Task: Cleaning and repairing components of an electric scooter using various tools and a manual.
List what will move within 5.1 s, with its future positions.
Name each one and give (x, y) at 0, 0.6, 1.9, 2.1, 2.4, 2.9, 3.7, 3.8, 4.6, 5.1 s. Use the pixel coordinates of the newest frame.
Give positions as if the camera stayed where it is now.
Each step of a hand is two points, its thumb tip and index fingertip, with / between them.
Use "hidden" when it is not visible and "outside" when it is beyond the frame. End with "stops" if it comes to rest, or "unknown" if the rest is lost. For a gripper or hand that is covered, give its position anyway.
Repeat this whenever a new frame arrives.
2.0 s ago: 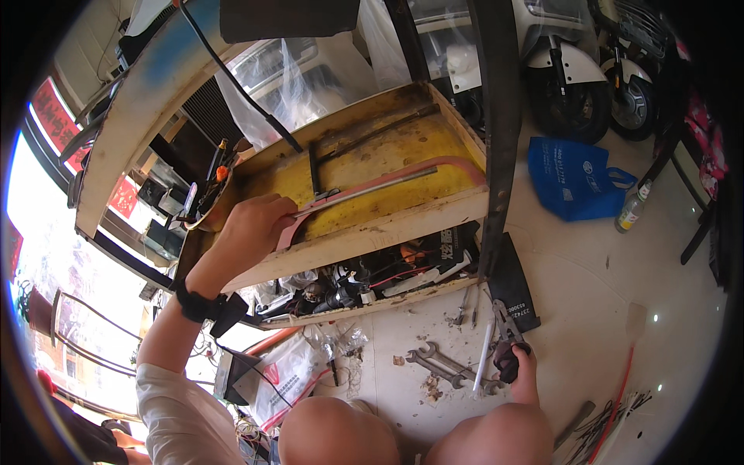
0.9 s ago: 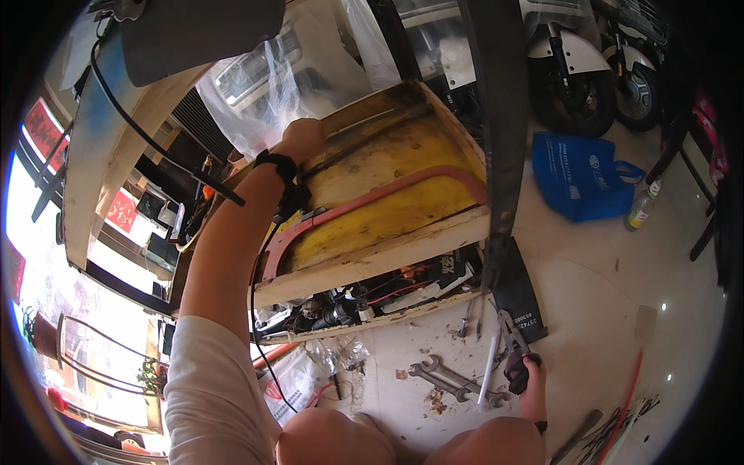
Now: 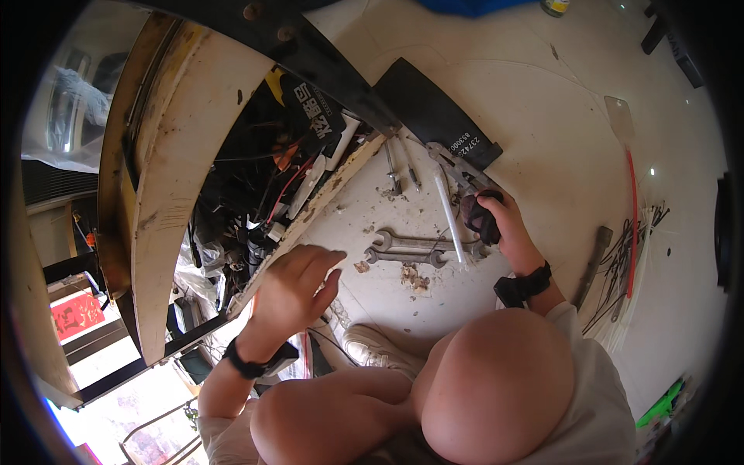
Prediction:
thin metal socket wrench: (391, 165) (390, 171) (134, 73) (150, 62) stops
large open-end wrench: (427, 244) (427, 244) (427, 244) (427, 244) (427, 244) (427, 244) (427, 244) (435, 252) (385, 280) (370, 257)
purple and black rag: (480, 216) (495, 225) (475, 227) (481, 224) (477, 227) (475, 226) (484, 229) (486, 228) (421, 275) (497, 212)
left hand: (326, 272)/(334, 258) (396, 200)/(385, 186) (122, 140)/(121, 125) (138, 123)/(137, 107) (125, 121)/(125, 103) (329, 264)/(334, 253) (397, 246)/(400, 239) (397, 254)/(399, 246) (363, 294)/(363, 286) (335, 293)/(331, 283)
right hand: (480, 199)/(476, 196) (495, 207)/(492, 204) (475, 207)/(473, 203) (484, 204)/(482, 201) (478, 206)/(475, 203) (473, 208)/(471, 205) (485, 211)/(483, 206) (487, 212)/(485, 205) (431, 276)/(415, 255) (500, 218)/(488, 203)

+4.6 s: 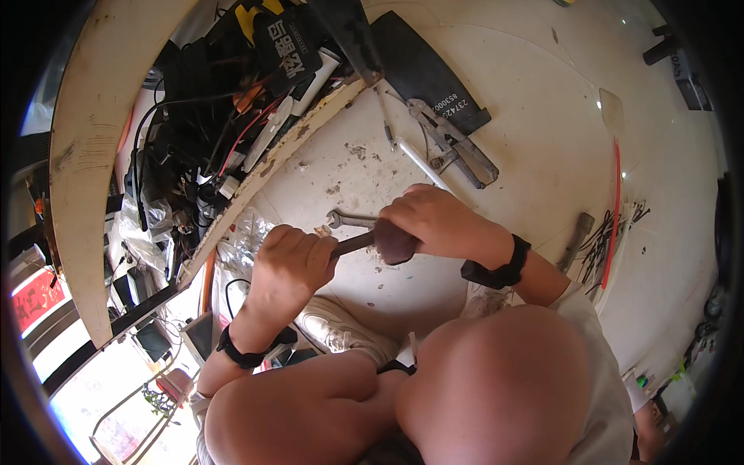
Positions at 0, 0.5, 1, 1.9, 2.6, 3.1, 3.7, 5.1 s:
large open-end wrench: (355, 243) (337, 213) (429, 196) (424, 142) (354, 210) (335, 217) hidden (114, 13)
purple and black rag: (394, 241) (483, 177) (457, 152) (430, 208) (401, 237) (413, 221) (460, 199) (468, 199)
left hand: (327, 260)/(327, 250) (294, 258)/(289, 245) (403, 257)/(401, 225) (359, 232)/(372, 221) (333, 196)/(353, 188) (293, 209)/(319, 195) unknown
right hand: (405, 242)/(389, 217) (487, 183)/(473, 167) (453, 139)/(439, 141) (420, 212)/(412, 191) (393, 252)/(388, 231) (413, 241)/(406, 213) (448, 207)/(448, 193) (458, 196)/(456, 173)

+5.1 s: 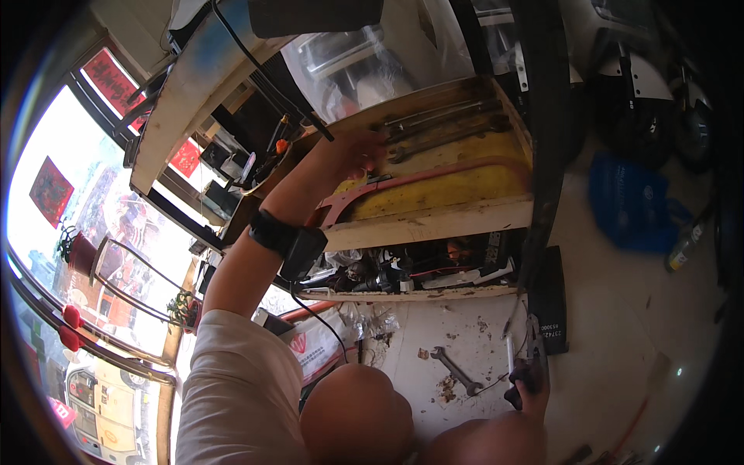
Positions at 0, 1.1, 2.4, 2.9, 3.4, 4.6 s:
smaller open-end wrench: (456, 371) (454, 355) hidden hidden hidden hidden
purple and black rag: (523, 382) (523, 374) (520, 382) (552, 380) (535, 358) (470, 375)
small bolt cutters: (534, 345) (534, 345) (534, 345) (534, 345) (533, 334) (476, 332)
left hand: (367, 130)/(379, 136) (434, 349)/(435, 348) (428, 137)/(431, 125) (366, 142)/(376, 127) (444, 371)/(456, 372) (467, 344)/(477, 341)
right hand: (518, 377)/(527, 363) (514, 378)/(525, 366) (513, 376)/(523, 366) (541, 375)/(554, 367) (533, 364)/(545, 360) (469, 384)/(472, 365)

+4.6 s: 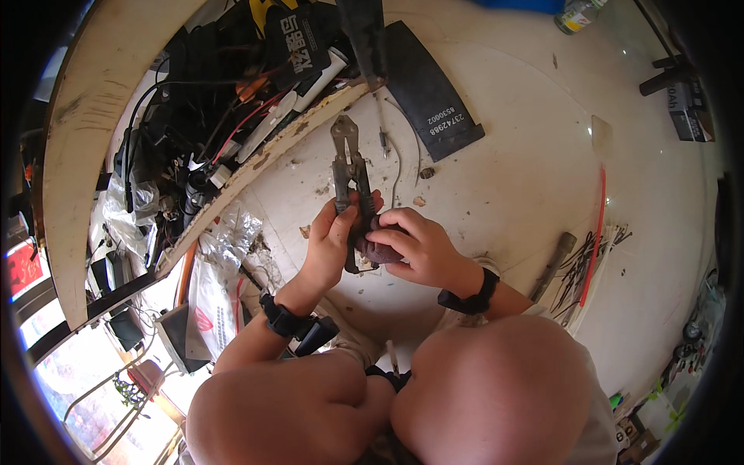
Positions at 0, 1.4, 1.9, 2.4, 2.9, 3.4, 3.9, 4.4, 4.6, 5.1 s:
purple and black rag: (384, 245) (382, 229) (402, 208) (383, 237) (382, 267) (403, 204) (407, 222) (450, 185) (426, 178) (398, 212)
small bolt cutters: (353, 186) (383, 208) (381, 205) (382, 212) (356, 198) (378, 195) (395, 188) (404, 181) (401, 196) (391, 181)
left hand: (351, 208)/(363, 195) (376, 248)/(378, 218) (379, 246)/(381, 206) (342, 216)/(385, 212) (340, 201)/(365, 191) (359, 207)/(376, 188) (379, 230)/(389, 182) (373, 223)/(371, 215) (374, 228)/(373, 220) (366, 218)/(370, 213)
right hand: (391, 254)/(377, 233) (381, 233)/(374, 213) (396, 219)/(391, 194) (379, 251)/(367, 226) (380, 284)/(375, 276) (400, 212)/(391, 188) (414, 192)/(402, 170) (462, 158)/(457, 146) (440, 183)/(442, 157) (400, 220)/(385, 200)

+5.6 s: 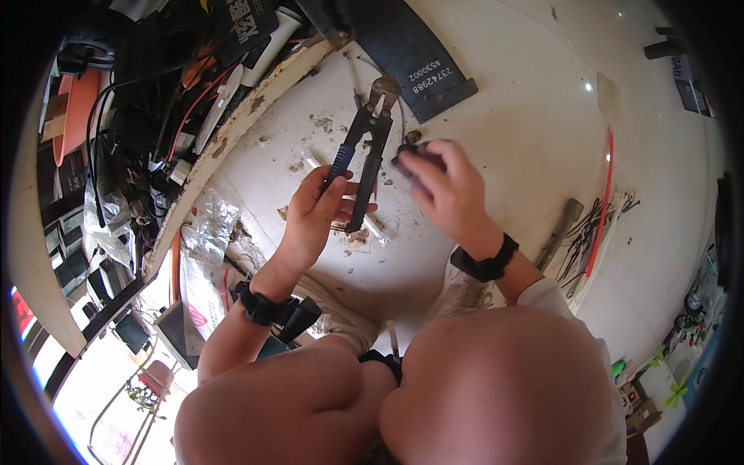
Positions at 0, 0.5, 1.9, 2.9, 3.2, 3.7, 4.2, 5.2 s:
purple and black rag: (416, 160) (466, 153) stops
small bolt cutters: (366, 143) (583, 177) hidden (540, 187) (554, 200) (524, 162) (455, 126) (418, 117)
left hand: (338, 175)/(348, 175) (552, 173)/(544, 185) (541, 236)/(556, 231) (456, 203)/(456, 213) (451, 203)/(459, 208) (412, 190)/(421, 185) (401, 169)/(392, 168) (358, 168)/(363, 196)
right hand: (413, 185)/(408, 161) (587, 167)/(568, 153) unknown

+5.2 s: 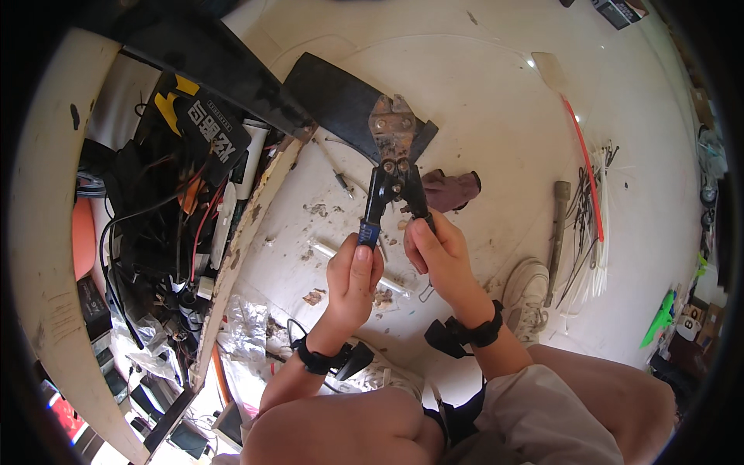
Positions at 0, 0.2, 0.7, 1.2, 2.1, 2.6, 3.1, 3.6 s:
small bolt cutters: (395, 180) (395, 180) (395, 186) (393, 196) (379, 190) (368, 198) (365, 208) (429, 222)
left hand: (361, 245)/(374, 265) (359, 248)/(371, 268) (360, 255)/(374, 272) (363, 262)/(380, 278) (354, 255)/(364, 279) (348, 263)/(360, 285) (339, 268)/(359, 297) (396, 282)/(383, 282)
right hand: (415, 220)/(413, 242) (412, 222)/(409, 243) (410, 231)/(405, 256) (405, 240)/(396, 264) (396, 232)/(403, 253) (385, 245)/(386, 249) (386, 246)/(380, 249) (398, 259)/(371, 200)

